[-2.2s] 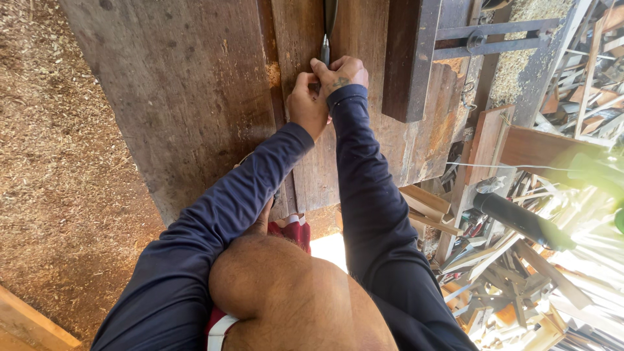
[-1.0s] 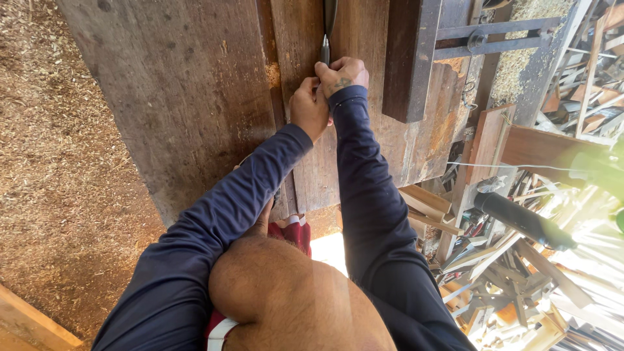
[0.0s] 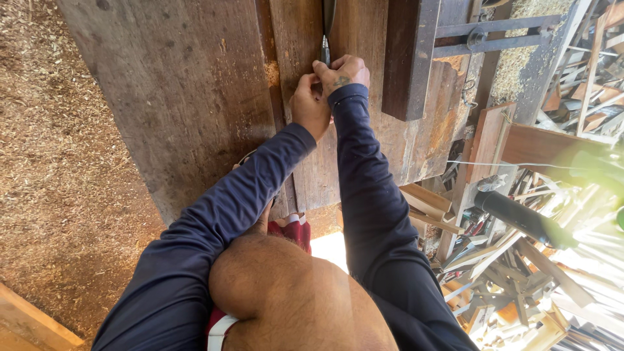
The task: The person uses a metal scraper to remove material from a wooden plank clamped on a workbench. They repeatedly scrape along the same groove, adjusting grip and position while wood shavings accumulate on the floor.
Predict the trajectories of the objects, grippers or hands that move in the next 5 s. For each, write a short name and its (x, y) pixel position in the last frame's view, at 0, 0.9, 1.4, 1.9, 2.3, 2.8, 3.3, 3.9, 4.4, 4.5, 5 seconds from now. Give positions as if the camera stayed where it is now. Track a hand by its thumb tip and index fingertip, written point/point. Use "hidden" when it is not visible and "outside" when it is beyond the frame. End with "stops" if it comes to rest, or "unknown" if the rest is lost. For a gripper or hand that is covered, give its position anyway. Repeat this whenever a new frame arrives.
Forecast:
dark metal punch with pointed tip: (325, 57) (326, 57) (326, 56) (326, 55) (326, 55) (327, 55) (327, 57) (364, 113) (390, 119) (394, 120) (386, 121)
left hand: (332, 85)/(324, 78) (332, 82)/(324, 79) (332, 83)/(327, 82) (335, 86)/(328, 80) (333, 85)/(326, 79) (336, 82)/(328, 77) (334, 82)/(325, 80) (354, 149)/(353, 129) (380, 154)/(376, 130) (383, 153)/(377, 128) (380, 153)/(369, 128)
right hand: (317, 63)/(333, 71) (316, 62)/(332, 70) (317, 62)/(331, 71) (318, 60)/(330, 73) (319, 60)/(329, 71) (320, 61)/(331, 69) (319, 63)/(333, 73) (363, 130)/(365, 118) (394, 133)/(390, 121) (394, 133)/(391, 120) (387, 131)/(382, 108)

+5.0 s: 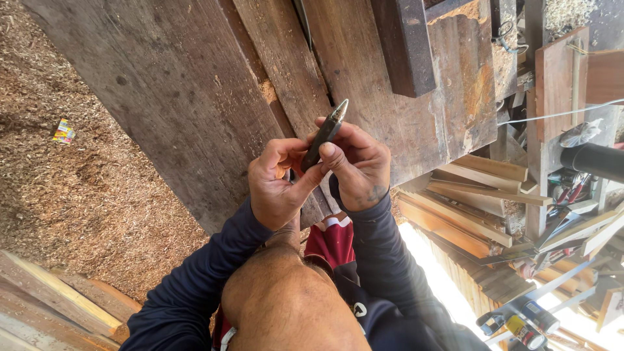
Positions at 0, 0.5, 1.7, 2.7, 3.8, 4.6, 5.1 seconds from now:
dark metal punch with pointed tip: (326, 135) (312, 87) (309, 67) (311, 66) stops
left hand: (328, 168)/(310, 146) (315, 112)/(310, 105) (318, 91)/(305, 82) stops
right hand: (325, 146)/(322, 122) (308, 95)/(306, 91) (305, 72)/(318, 82) (305, 70)/(318, 79) (308, 73)/(319, 81) (305, 68)/(318, 75) (306, 66)/(323, 74)

